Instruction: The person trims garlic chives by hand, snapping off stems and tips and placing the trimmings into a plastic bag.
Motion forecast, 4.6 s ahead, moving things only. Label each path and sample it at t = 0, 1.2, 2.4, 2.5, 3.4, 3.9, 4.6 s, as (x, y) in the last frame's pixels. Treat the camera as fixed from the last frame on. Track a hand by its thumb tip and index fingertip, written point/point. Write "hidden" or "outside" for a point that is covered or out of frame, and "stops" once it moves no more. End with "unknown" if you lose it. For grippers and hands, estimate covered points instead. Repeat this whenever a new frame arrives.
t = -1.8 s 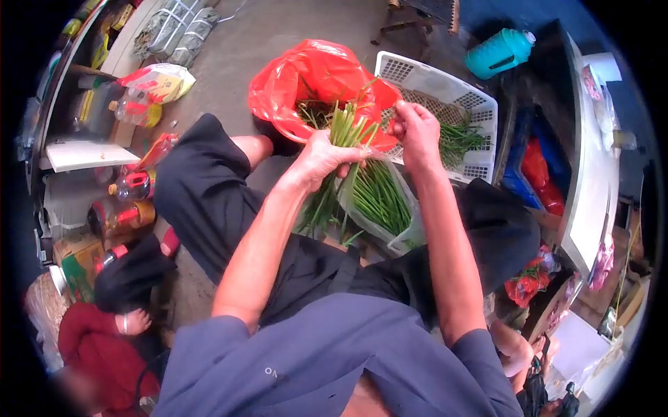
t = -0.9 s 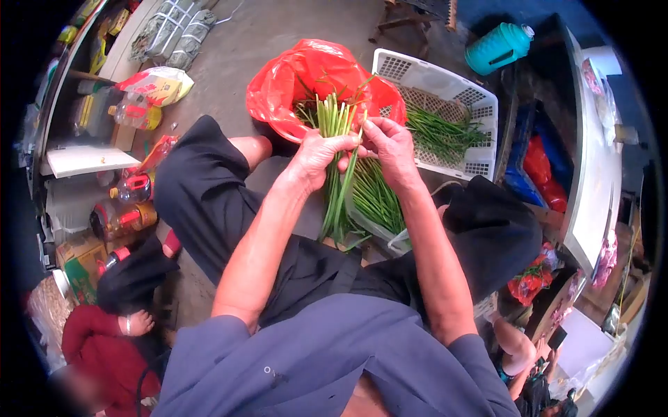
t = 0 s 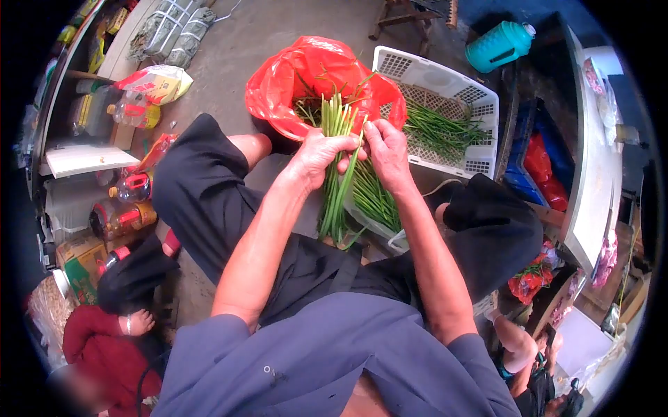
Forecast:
bunch of garlic chives: (336, 160) (326, 143) (334, 149) (336, 150) (349, 171) stops
left hand: (356, 140)/(359, 138) (340, 123)/(351, 124) (351, 118)/(349, 116) (354, 122)/(354, 121) (384, 155)/(386, 146) (383, 155)/(380, 148) (379, 153)/(381, 144)
right hand: (366, 124)/(362, 135) (379, 142)/(386, 162) (374, 180)/(375, 175) (378, 174)/(378, 175) (398, 143)/(390, 142) (388, 141)/(384, 146) (384, 132)/(378, 144)

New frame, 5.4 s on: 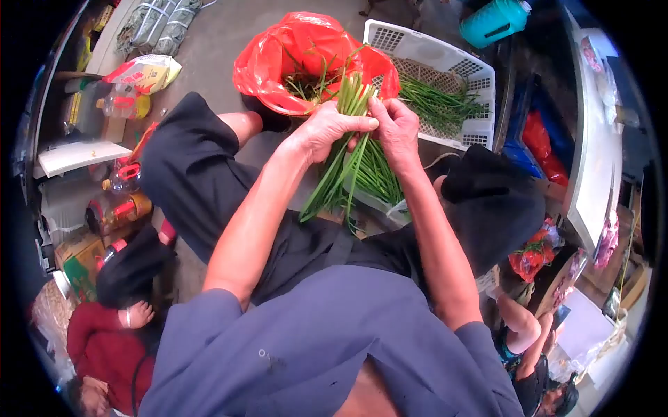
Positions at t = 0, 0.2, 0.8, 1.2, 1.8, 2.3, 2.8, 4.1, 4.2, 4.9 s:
bunch of garlic chives: (340, 144) (340, 144) (326, 121) (323, 113) (326, 116) (330, 131) (349, 147) (339, 141) (337, 130) (336, 120)
clear plastic bag of chives: (377, 180) (375, 181) (375, 168) (372, 158) (377, 161) (380, 172) (385, 183) (381, 175) (381, 173) (383, 152)
left hand: (374, 122)/(373, 112) (372, 125)/(372, 118) (346, 95)/(348, 98) (339, 87)/(343, 91) (349, 88)/(344, 91) (362, 107)/(358, 106) (383, 132)/(384, 122) (371, 121)/(372, 116) (359, 103)/(360, 104) (356, 93)/(358, 98)
right hand: (373, 100)/(372, 117) (376, 101)/(371, 120) (369, 147)/(370, 149) (362, 138)/(366, 128) (366, 142)/(370, 140) (389, 124)/(386, 123) (390, 114)/(387, 115) (409, 109)/(396, 125) (387, 126)/(382, 142) (356, 135)/(361, 129)

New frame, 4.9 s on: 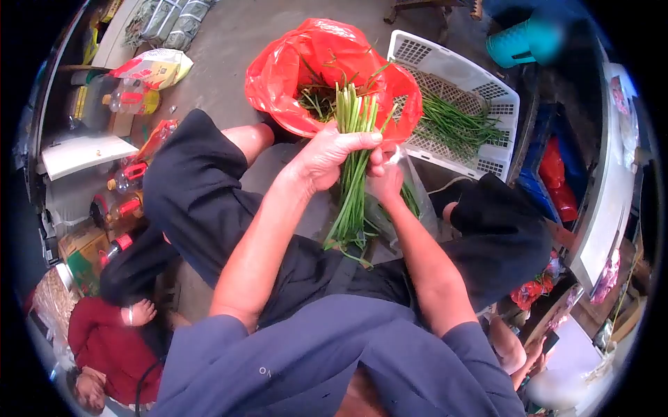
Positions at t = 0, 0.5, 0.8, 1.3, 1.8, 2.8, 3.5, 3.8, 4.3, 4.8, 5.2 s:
bunch of garlic chives: (354, 162) (352, 165) (354, 168) (364, 185) (366, 183) (370, 193) (358, 170) (363, 207) (313, 170) stops
clear plastic bag of chives: (400, 203) (396, 207) (397, 207) (395, 213) (394, 213) (393, 210) (391, 214) (386, 214) (376, 190) (386, 195) (385, 195)
left hand: (379, 134)/(380, 138) (377, 135)/(374, 137) (383, 143)/(380, 142) (401, 177)/(404, 161) (399, 169)/(402, 155) (404, 185)/(404, 174) (383, 145)/(385, 145) (393, 216)/(397, 213) (336, 167)/(335, 163) (339, 163)/(337, 158) (339, 164)/(337, 164)
right hand: (371, 158)/(377, 151) (386, 166)/(391, 163) (403, 169)/(403, 167) (422, 150)/(415, 150) (418, 150)/(403, 155) (426, 130)/(415, 149) (393, 186)/(390, 189) (364, 181)/(362, 176) (398, 172)/(400, 171) (362, 176)/(365, 173) (358, 173)/(362, 171)

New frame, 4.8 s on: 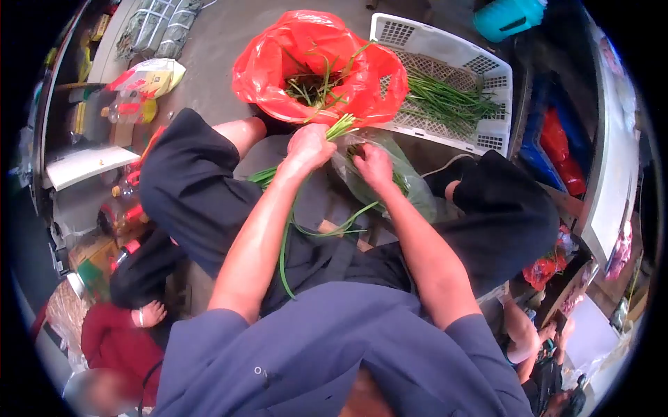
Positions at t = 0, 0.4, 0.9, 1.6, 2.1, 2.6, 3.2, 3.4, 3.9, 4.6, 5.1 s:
bunch of garlic chives: (305, 154) (305, 155) (316, 156) (336, 162) (332, 155) (331, 150) (299, 141) (292, 139) (309, 137) (318, 140) (313, 142)
left hand: (329, 146)/(327, 141) (329, 146)/(327, 147) (350, 144)/(351, 136) (375, 153)/(381, 130) (370, 141)/(364, 127) (370, 147)/(366, 134) (333, 127)/(326, 116) (325, 126)/(318, 115) (337, 121)/(333, 107) (345, 125)/(342, 110) (342, 124)/(342, 112)
right hand: (356, 159)/(359, 156) (353, 157)/(357, 154) (388, 137)/(390, 136) (401, 125)/(391, 124) (373, 147)/(374, 141) (379, 146)/(379, 145) (412, 68)/(410, 67) (393, 53)/(392, 51) (341, 106)/(339, 110) (355, 108)/(349, 118) (366, 98)/(358, 108)

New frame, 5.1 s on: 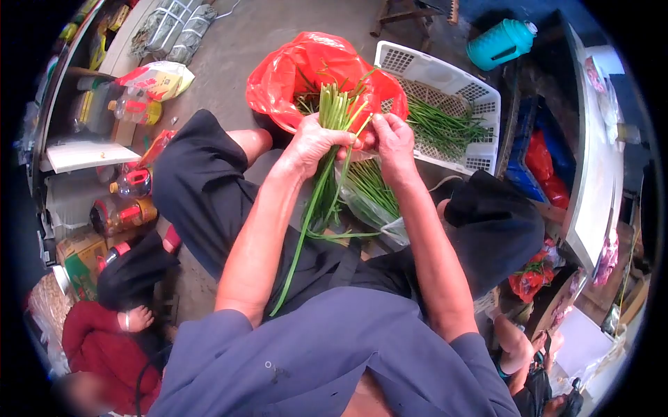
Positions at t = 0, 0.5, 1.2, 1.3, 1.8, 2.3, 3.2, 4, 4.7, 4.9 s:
bunch of garlic chives: (328, 151) (332, 148) (281, 93) (270, 81) (269, 80) (310, 132) (331, 154) (326, 153) (325, 141) (326, 143)
left hand: (355, 137)/(355, 126) (355, 133)/(357, 125) (292, 43)/(298, 36) (280, 35)/(287, 29) (265, 35)/(273, 33) (345, 106)/(340, 102) (370, 144)/(371, 132) (365, 145)/(363, 134) (357, 128)/(354, 119) (356, 129)/(355, 121)
right hand: (375, 116)/(367, 125) (350, 106)/(360, 87) (361, 178)/(362, 178) (359, 176)/(360, 172) (351, 182)/(354, 179) (385, 144)/(382, 136) (378, 127)/(372, 130) (369, 127)/(370, 143) (369, 107)/(362, 110) (366, 109)/(359, 114)

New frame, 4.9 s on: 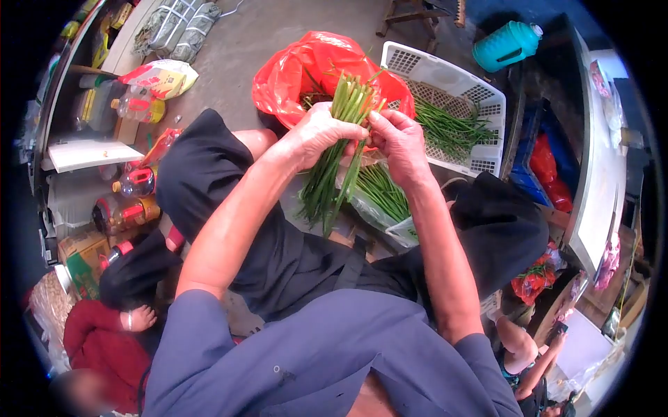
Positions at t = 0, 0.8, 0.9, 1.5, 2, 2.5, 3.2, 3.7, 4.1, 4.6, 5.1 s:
bunch of garlic chives: (335, 146) (336, 148) (334, 150) (317, 156) (319, 156) (330, 157) (333, 157) (338, 157) (340, 154) (334, 143) (333, 133)
left hand: (366, 132)/(364, 124) (368, 135)/(366, 130) (367, 134)/(363, 130) (340, 142)/(340, 137) (341, 130)/(340, 126) (355, 135)/(356, 132) (358, 138)/(363, 134) (362, 139)/(370, 140) (357, 125)/(369, 132) (345, 106)/(352, 113) (349, 104)/(354, 108)
right hand: (376, 112)/(368, 116) (377, 123)/(369, 130) (375, 125)/(369, 134) (374, 108)/(372, 116) (365, 96)/(359, 100) (358, 121)/(353, 127) (374, 118)/(367, 124) (368, 110)/(369, 108) (375, 124)/(367, 134) (374, 182)/(376, 185) (362, 165)/(366, 160)

